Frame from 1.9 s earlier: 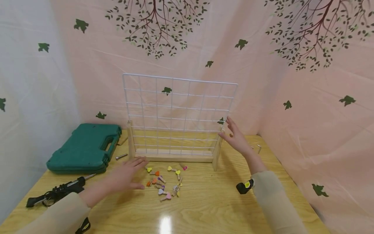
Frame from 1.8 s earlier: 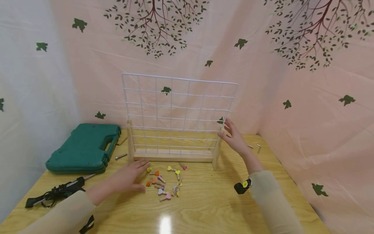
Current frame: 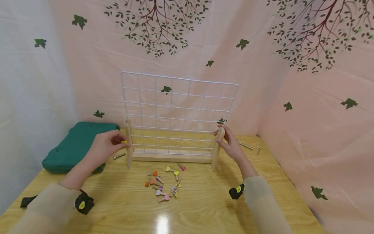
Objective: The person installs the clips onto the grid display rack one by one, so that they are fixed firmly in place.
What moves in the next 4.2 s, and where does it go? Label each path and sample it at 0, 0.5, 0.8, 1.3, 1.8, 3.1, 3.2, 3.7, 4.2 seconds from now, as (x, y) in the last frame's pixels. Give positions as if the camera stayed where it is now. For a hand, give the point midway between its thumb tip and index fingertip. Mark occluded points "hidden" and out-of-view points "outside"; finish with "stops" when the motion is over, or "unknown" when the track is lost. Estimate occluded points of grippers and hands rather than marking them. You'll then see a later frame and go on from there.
yellow heart clip: (124, 142) (121, 121) (120, 117) (125, 118) stops
orange heart clip: (147, 183) (147, 183) (147, 183) (147, 183) (147, 183) (143, 169) (140, 164) (128, 133) (119, 110)
left hand: (129, 144) (116, 117) (115, 114) (121, 114) (137, 141) (146, 170) (144, 166) (130, 134) (115, 108)

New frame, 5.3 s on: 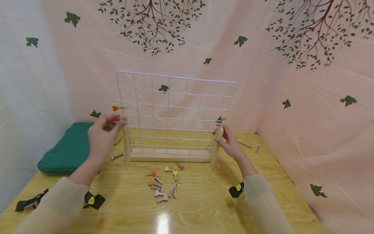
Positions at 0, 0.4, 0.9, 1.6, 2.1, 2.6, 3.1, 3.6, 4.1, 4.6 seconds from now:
orange heart clip: (152, 174) (152, 174) (154, 174) (143, 160) (135, 129) (112, 99) (116, 96) stops
left hand: (123, 119) (150, 153) (158, 173) (150, 164) (134, 128) (107, 96) (111, 93) (114, 99) (146, 153) (153, 181)

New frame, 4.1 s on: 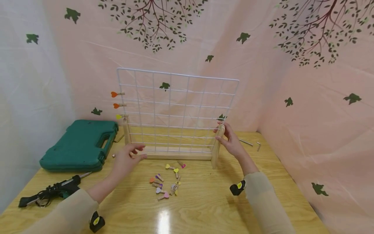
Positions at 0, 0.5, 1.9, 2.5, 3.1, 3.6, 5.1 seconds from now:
light orange heart clip: (154, 181) (155, 181) (112, 89) (113, 79) stops
purple heart clip: (159, 177) (159, 177) (159, 177) (159, 177) (159, 177) (159, 177) (157, 147)
left hand: (148, 151) (155, 179) (107, 87) (108, 77) (110, 84) (152, 150) (161, 148)

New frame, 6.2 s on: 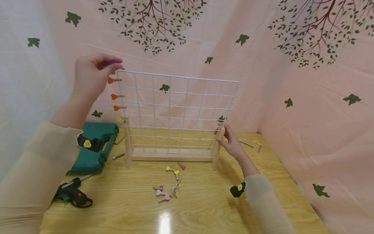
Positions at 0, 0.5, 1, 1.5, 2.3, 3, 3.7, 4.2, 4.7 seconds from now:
purple heart clip: (116, 65) (125, 66) stops
purple heart clip: (160, 188) (160, 188) (160, 188) (160, 188) (160, 188) (155, 164) (143, 96) (142, 64) (145, 70)
left hand: (122, 63) (124, 53) (128, 59) (132, 77) (160, 185) (160, 164) (146, 97) (141, 55) (145, 61)

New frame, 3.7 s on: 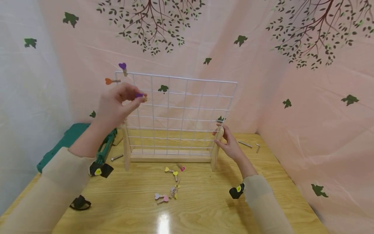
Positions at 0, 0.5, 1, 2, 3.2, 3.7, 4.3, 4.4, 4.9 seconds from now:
purple heart clip: (141, 96) (140, 64) (143, 70) stops
pale lavender heart clip: (158, 196) (158, 196) (158, 196) (158, 196) hidden (157, 101) (158, 69) (158, 69) (159, 73)
left hand: (144, 98) (139, 55) (144, 61) (158, 145) (158, 170) (160, 98) (159, 61) (159, 61) (162, 66)

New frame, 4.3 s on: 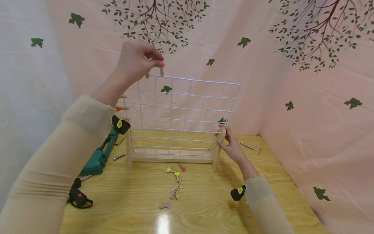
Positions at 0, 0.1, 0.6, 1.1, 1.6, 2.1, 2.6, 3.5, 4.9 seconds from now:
left hand: (164, 62) (164, 62) (166, 67) (144, 59) (118, 91) (123, 123) (131, 129) stops
right hand: (218, 133) (218, 133) (218, 133) (218, 133) (218, 133) (218, 133) (219, 133) (232, 145) (168, 204)

